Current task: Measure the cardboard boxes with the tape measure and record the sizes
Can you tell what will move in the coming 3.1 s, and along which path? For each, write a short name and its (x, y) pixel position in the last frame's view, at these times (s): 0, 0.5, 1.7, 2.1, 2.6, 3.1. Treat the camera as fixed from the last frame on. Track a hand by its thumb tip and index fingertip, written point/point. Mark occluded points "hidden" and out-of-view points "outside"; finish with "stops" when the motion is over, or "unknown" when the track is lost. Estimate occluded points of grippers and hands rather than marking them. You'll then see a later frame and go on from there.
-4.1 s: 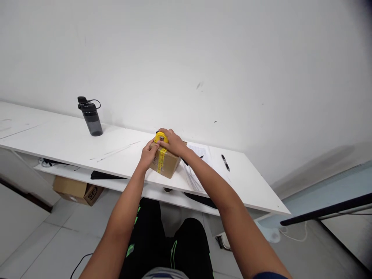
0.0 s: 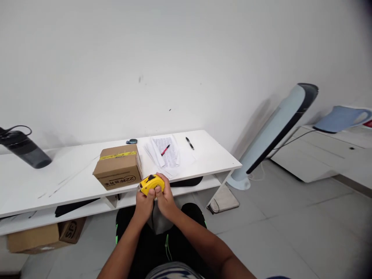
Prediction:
yellow tape measure: (152, 184) (165, 158) (161, 154) stops
red pen: (165, 150) (165, 150) (186, 152) (185, 152) stops
left hand: (148, 186)/(147, 178) (168, 160)/(165, 154) (164, 155)/(160, 152) stops
right hand: (158, 186)/(158, 171) (196, 223)/(199, 215) (179, 148)/(177, 156) (176, 152)/(178, 158) stops

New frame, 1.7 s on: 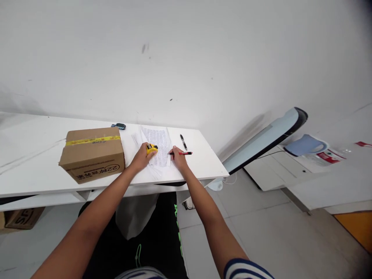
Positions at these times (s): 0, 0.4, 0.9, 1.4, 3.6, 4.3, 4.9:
small cardboard box with yellow tape: (93, 154) (93, 154) (93, 154) (93, 154) (93, 154) (107, 166) (103, 159)
yellow tape measure: (152, 149) (152, 149) (152, 149) (151, 149) (123, 151) (73, 143) (113, 139)
red pen: (181, 153) (179, 153) (180, 153) (179, 152) (158, 151) stops
left hand: (155, 151)/(150, 146) (156, 151)/(150, 145) (156, 151)/(150, 146) (156, 151)/(150, 146) (125, 159)/(110, 139) (72, 161)/(61, 147) (70, 162)/(63, 147)

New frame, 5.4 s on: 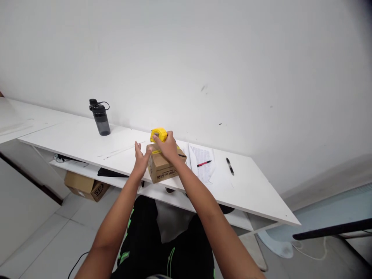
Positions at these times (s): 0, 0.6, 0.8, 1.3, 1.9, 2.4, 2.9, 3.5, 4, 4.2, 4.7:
small cardboard box with yellow tape: (164, 164) (166, 165) (165, 166) (164, 165) (165, 162) (164, 161) (164, 160) (165, 160) (144, 161) (141, 163) (144, 162)
yellow tape measure: (159, 135) (161, 137) (160, 138) (162, 138) (182, 159) (179, 163) (180, 164) (202, 163) (176, 156) (170, 153) (170, 149)
left hand: (152, 149)/(137, 142) (153, 148)/(150, 138) (153, 148)/(151, 139) (153, 148)/(154, 140) (156, 147)/(157, 145) (156, 146)/(157, 146) (155, 146)/(157, 145) (150, 146)/(151, 145) (130, 157)/(130, 154) (118, 151)/(129, 150) (132, 153)/(132, 144)
right hand: (154, 137)/(163, 137) (156, 139)/(162, 136) (156, 140)/(162, 141) (159, 142)/(161, 136) (175, 162)/(180, 155) (174, 167)/(182, 158) (174, 168)/(182, 159) (197, 165)/(206, 158) (174, 163)/(176, 152) (168, 161)/(168, 150) (168, 156)/(167, 145)

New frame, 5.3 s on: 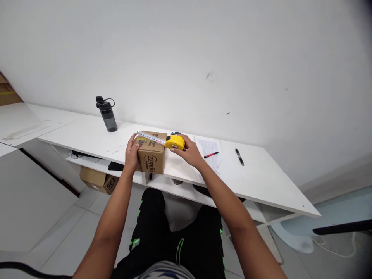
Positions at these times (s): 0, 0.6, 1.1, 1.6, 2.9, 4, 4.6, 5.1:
small cardboard box with yellow tape: (151, 153) (153, 141) stops
yellow tape measure: (176, 142) (205, 169) (215, 170) (226, 173) (229, 187) stops
red pen: (211, 154) (211, 154) (211, 150) (219, 150) (239, 161) stops
left hand: (139, 144)/(136, 134) (196, 168)/(194, 162) (221, 173)/(216, 167) (233, 177)/(225, 168) (233, 186)/(229, 170) stops
right hand: (173, 149)/(176, 137) (211, 173)/(203, 167) (221, 152)/(218, 147) (222, 151)/(222, 148) (231, 155)/(226, 157) (230, 156)/(226, 162) (232, 156)/(227, 162) (233, 155)/(228, 162)

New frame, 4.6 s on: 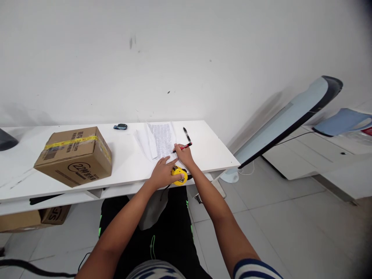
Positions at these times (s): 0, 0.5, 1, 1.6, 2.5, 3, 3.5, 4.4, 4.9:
small cardboard box with yellow tape: (74, 157) (74, 157) (74, 157) (74, 157) (85, 173) (84, 165) (98, 165) stops
yellow tape measure: (180, 176) (180, 176) (178, 174) (120, 191) (47, 148) (102, 139) (42, 156) (103, 156) (85, 149)
red pen: (183, 147) (184, 147) (185, 146) (178, 146) (168, 147) stops
left hand: (183, 176)/(177, 159) (183, 176)/(177, 160) (181, 176)/(178, 161) (127, 201)/(128, 175) (48, 170)/(40, 159) (53, 167)/(45, 157) (91, 169)/(69, 167) (67, 155)/(68, 146) (63, 156)/(65, 145)
right hand: (176, 144)/(174, 151) (177, 143)/(175, 151) (177, 143)/(174, 147) (163, 154)/(153, 144) (42, 158)/(50, 142) (102, 147)/(107, 134) (40, 165)/(52, 148) (94, 164)/(96, 143) (78, 158)/(80, 136)

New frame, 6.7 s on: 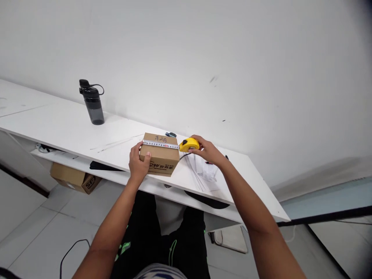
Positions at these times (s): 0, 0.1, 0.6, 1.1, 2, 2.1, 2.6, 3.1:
small cardboard box with yellow tape: (160, 154) (159, 154) (158, 159) (157, 143) stops
yellow tape measure: (189, 144) (190, 144) (150, 136) (199, 165) (230, 197) stops
red pen: (218, 163) (218, 163) (218, 163) (218, 163) (223, 156) (232, 160) (241, 173) (237, 172)
left hand: (148, 153)/(143, 142) (147, 152)/(143, 142) (148, 151)/(138, 140) (178, 172)/(165, 154) (237, 201)/(227, 193) stops
right hand: (189, 150)/(187, 139) (191, 150)/(190, 139) (148, 142)/(147, 130) (195, 176)/(204, 161) (225, 160)/(222, 158) (229, 158)/(227, 157) (232, 164)/(227, 173) (228, 166)/(225, 174)

